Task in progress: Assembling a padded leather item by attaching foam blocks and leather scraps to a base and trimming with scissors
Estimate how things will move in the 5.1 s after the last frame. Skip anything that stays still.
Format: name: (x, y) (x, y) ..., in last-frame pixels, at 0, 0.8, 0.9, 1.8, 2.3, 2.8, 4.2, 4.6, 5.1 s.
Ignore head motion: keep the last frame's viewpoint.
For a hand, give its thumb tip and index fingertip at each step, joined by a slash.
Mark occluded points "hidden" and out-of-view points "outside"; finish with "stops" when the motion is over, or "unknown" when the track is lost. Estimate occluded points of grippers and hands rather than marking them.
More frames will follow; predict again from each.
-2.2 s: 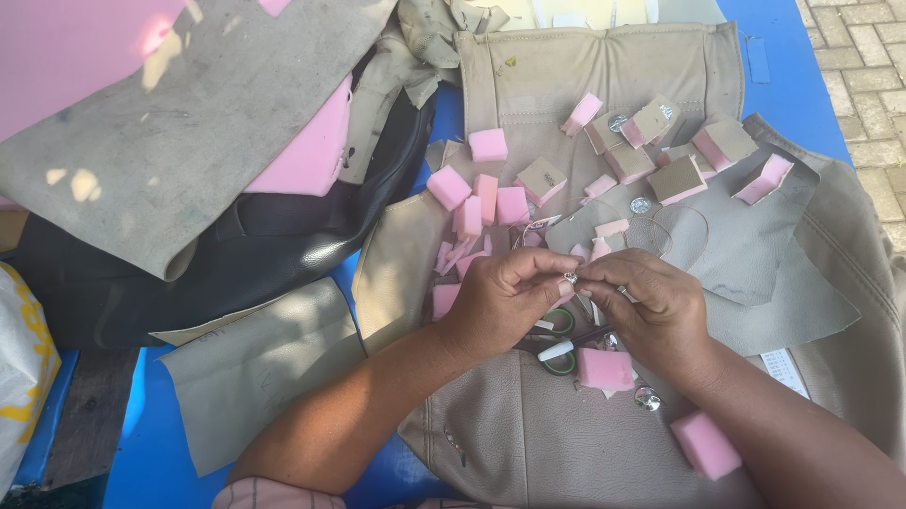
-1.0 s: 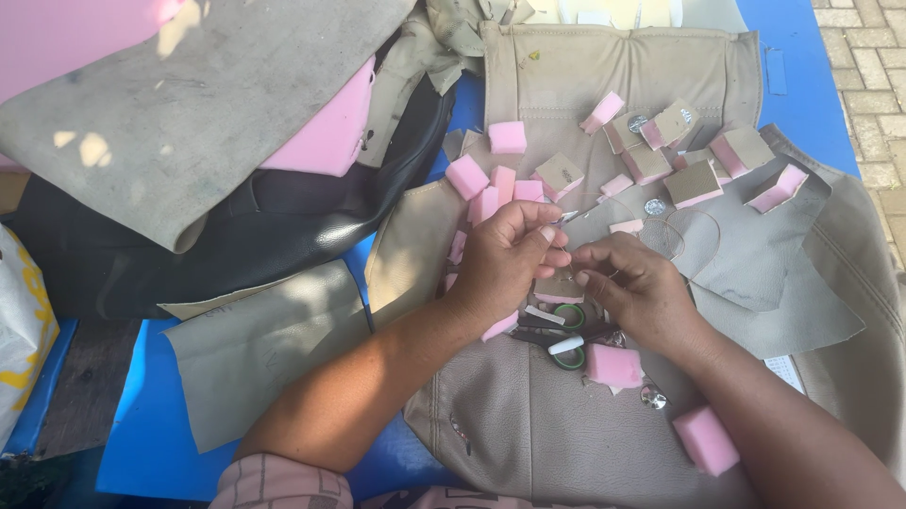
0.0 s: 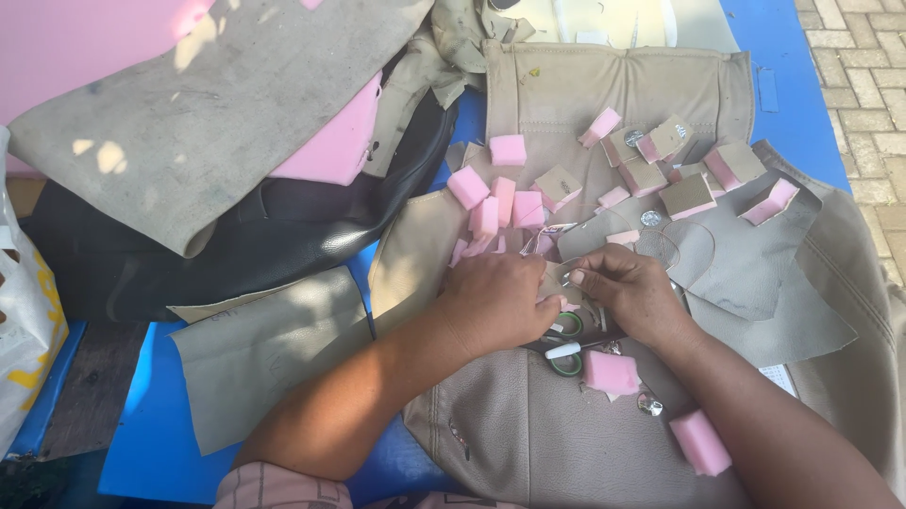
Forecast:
shiny silver button: (573, 277) (564, 265) (563, 266) (568, 292) hidden hidden (556, 269) (562, 270) (570, 272)
tan leather square with pink foam backing: (558, 286) (564, 264) (563, 267) (568, 300) (568, 309) (566, 313) (558, 272) stops
thin needle with thread: hidden (578, 247) (581, 251) (583, 279) hidden hidden (577, 261) hidden hidden
left hand: (550, 292)/(533, 278) (558, 265)/(567, 231) (556, 269)/(566, 237) (562, 298)/(580, 272) (567, 306)/(576, 289) (569, 313)/(575, 299) (548, 273)/(553, 246) (560, 275)/(557, 244) (565, 271)/(556, 239)
right hand: (577, 270)/(574, 272) (590, 257)/(581, 265) (590, 259)/(583, 269) (591, 276)/(584, 271) (600, 264)/(593, 264) (609, 247)/(600, 248) (603, 274)/(606, 276) (578, 287)/(570, 287) (583, 269)/(580, 264)

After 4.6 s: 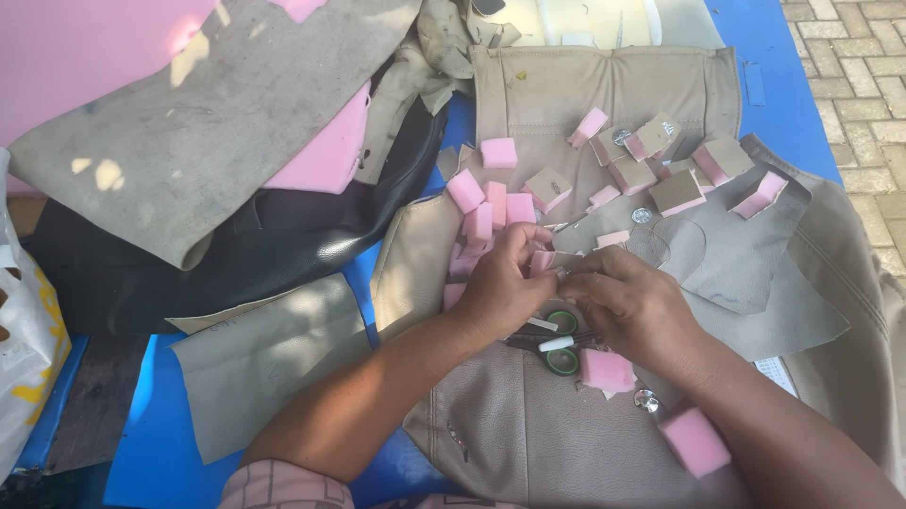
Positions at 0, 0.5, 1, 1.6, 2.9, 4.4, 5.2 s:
shiny silver button: (554, 270) (562, 272) (571, 258) (570, 258) (552, 246) (575, 274) (571, 295)
tan leather square with pink foam backing: (552, 264) (554, 265) (562, 247) (564, 249) (546, 242) (565, 266) (574, 296)
left hand: (553, 275)/(549, 244) (558, 270)/(548, 239) (563, 276)/(547, 208) (562, 274)/(551, 209) (543, 261)/(532, 213) (567, 284)/(571, 235) (574, 287)/(584, 267)
right hand: (570, 286)/(562, 286) (574, 268)/(571, 264) (578, 258)/(581, 255) (577, 252)/(579, 258) (575, 264)/(575, 269) (591, 246)/(586, 246) (586, 250)/(586, 249)

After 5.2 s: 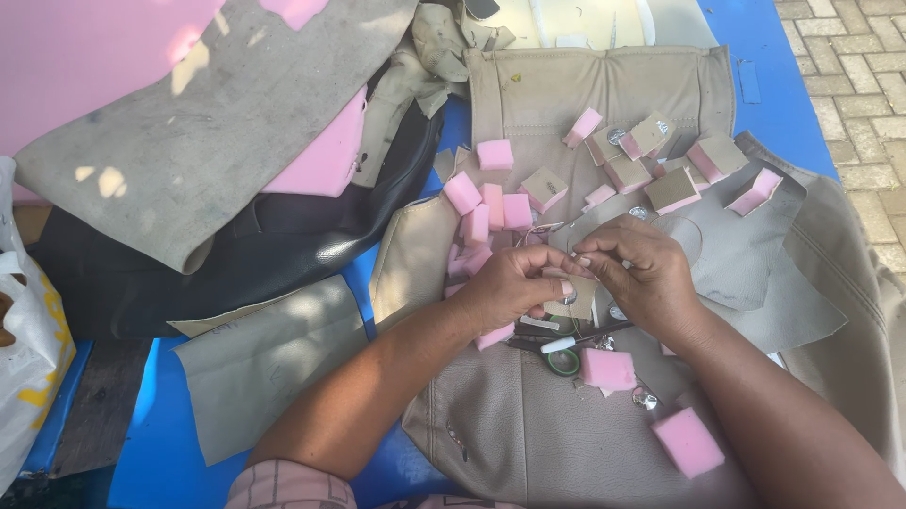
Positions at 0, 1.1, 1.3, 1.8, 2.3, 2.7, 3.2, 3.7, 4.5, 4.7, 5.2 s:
shiny silver button: (568, 294) (530, 249) (530, 250) (531, 252) (552, 273) (551, 271) (549, 269) (548, 277) hidden hidden hidden
tan leather square with pink foam backing: (571, 296) (539, 253) (562, 305) (540, 253) (555, 271) (549, 278) (554, 266) (556, 269) (551, 261) stops
thin needle with thread: hidden (561, 274) (628, 259) (690, 186) (569, 260) (567, 260) (565, 260) (564, 268) (564, 256) (565, 254) (560, 267)
left hand: (570, 287)/(580, 266) (529, 246)/(531, 233) (550, 300)/(559, 296) (530, 243)/(526, 236) (544, 267)/(548, 258) (551, 278)/(549, 269) (541, 268)/(546, 261) (537, 268)/(545, 260) (529, 265)/(547, 277) (529, 265)/(545, 276) (544, 270)/(541, 266)
right hand: (581, 249)/(581, 249) (583, 293)/(566, 283) (638, 225)/(624, 231) (685, 211)/(696, 199) (576, 270)/(579, 267) (557, 278)/(559, 278) (569, 259)/(572, 256) (580, 266)/(571, 265) (569, 267)/(566, 264) (575, 262)/(568, 259) (573, 264)/(564, 266)

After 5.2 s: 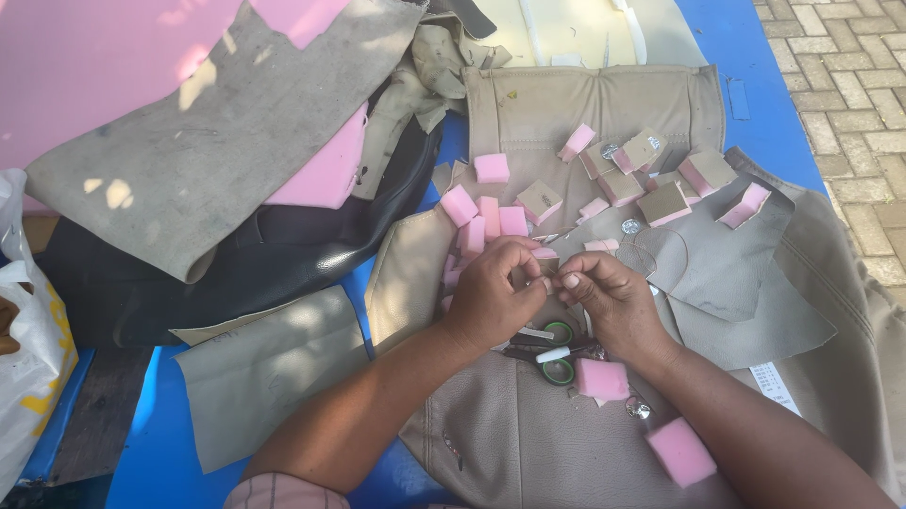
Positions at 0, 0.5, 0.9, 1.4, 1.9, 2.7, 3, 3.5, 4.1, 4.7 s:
shiny silver button: hidden hidden hidden hidden (547, 277) (537, 266) (559, 262) (556, 288) (567, 270) (565, 266)
tan leather square with pink foam backing: (545, 267) (548, 272) (546, 273) (558, 274) (548, 271) (538, 266) (554, 262) (552, 281) (565, 268) (564, 266)
left hand: (538, 279)/(535, 275) (539, 276)/(546, 271) (538, 274)/(544, 270) (548, 286)/(550, 279) (538, 264)/(533, 268) (505, 241)/(509, 241) (524, 253)/(525, 256) (556, 290)/(539, 247) (539, 275)/(538, 248) (535, 259)/(546, 249)
right hand: (567, 274)/(559, 276) (567, 269)/(561, 265) (552, 275)/(548, 265) (570, 277)/(564, 278) (565, 276)/(559, 276) (574, 278)/(567, 278) (574, 263)/(570, 231) (572, 271)/(560, 251) (586, 264)/(582, 240) (601, 269)/(590, 247)

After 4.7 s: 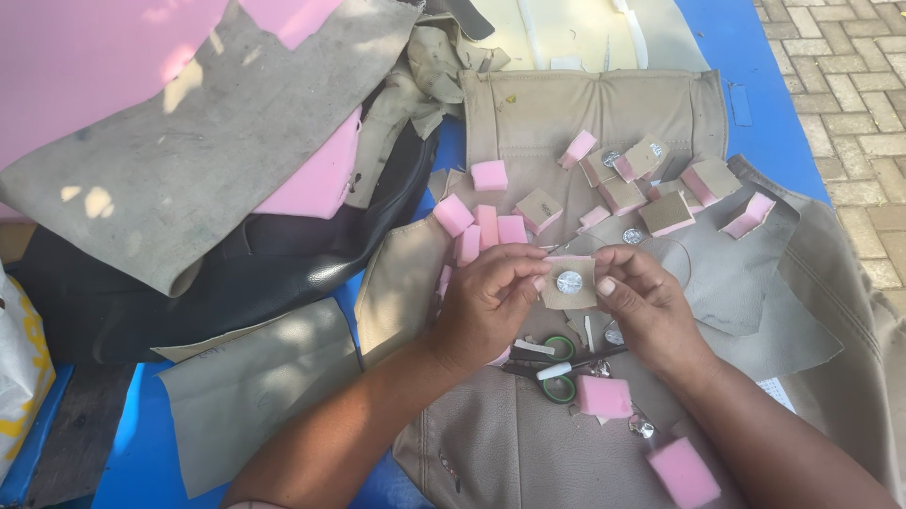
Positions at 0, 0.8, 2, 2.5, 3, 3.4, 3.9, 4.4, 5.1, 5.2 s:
shiny silver button: (569, 283) (554, 303) (539, 335) (544, 333) (538, 328) (532, 324) (525, 318) (530, 325) (537, 334) (538, 340)
tan leather square with pink foam backing: (568, 283) (553, 310) (538, 339) (541, 339) (555, 352) (553, 340) (531, 324) (534, 331) (543, 337) (544, 342)
thin needle with thread: hidden hidden hidden (580, 306) (576, 308) (578, 305) (530, 262) (543, 283) (561, 311) (561, 310)
left hand: (539, 277)/(550, 267) (545, 301)/(549, 303) (543, 308)/(552, 309) (544, 307)/(549, 304) (545, 309)/(558, 300) (548, 300)/(571, 293) (520, 275)/(536, 255) (526, 300)/(527, 300) (536, 316)/(546, 308) (538, 318)/(548, 316)
right hand: (605, 285)/(593, 262) (564, 305)/(563, 299) (590, 287)/(594, 279) (557, 312)/(561, 313) (563, 308)/(555, 302) (561, 315)/(547, 313) (589, 329)/(576, 301) (558, 334)/(551, 313) (573, 315)/(565, 304) (569, 306)/(566, 297)

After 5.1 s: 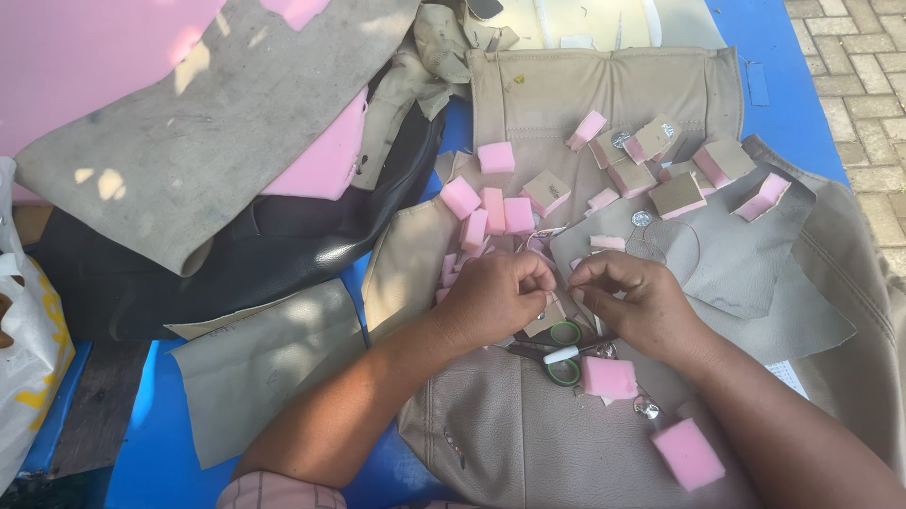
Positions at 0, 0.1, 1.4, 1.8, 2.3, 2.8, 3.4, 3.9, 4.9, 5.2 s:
shiny silver button: (539, 312) (540, 318) hidden hidden hidden hidden hidden (537, 303) (553, 283) (575, 281)
tan leather square with pink foam backing: (545, 315) (546, 320) (534, 326) (534, 327) (569, 325) (570, 348) (556, 313) (540, 314) (548, 273) (563, 268)
left hand: (539, 295)/(549, 286) (540, 297)/(551, 294) (538, 296)/(542, 290) (538, 298)/(543, 288) (556, 288)/(574, 290) (581, 317)/(603, 320) (546, 285)/(573, 277) (525, 289)/(525, 284) (536, 277)/(542, 236) (555, 288)/(554, 247)
right hand: (576, 294)/(568, 283) (572, 285)/(569, 275) (552, 307)/(558, 314) (550, 308)/(556, 313) (570, 290)/(557, 287) (570, 323)/(567, 321) (582, 310)/(578, 307) (552, 299)/(550, 293) (571, 291)/(575, 275) (574, 285)/(577, 269)

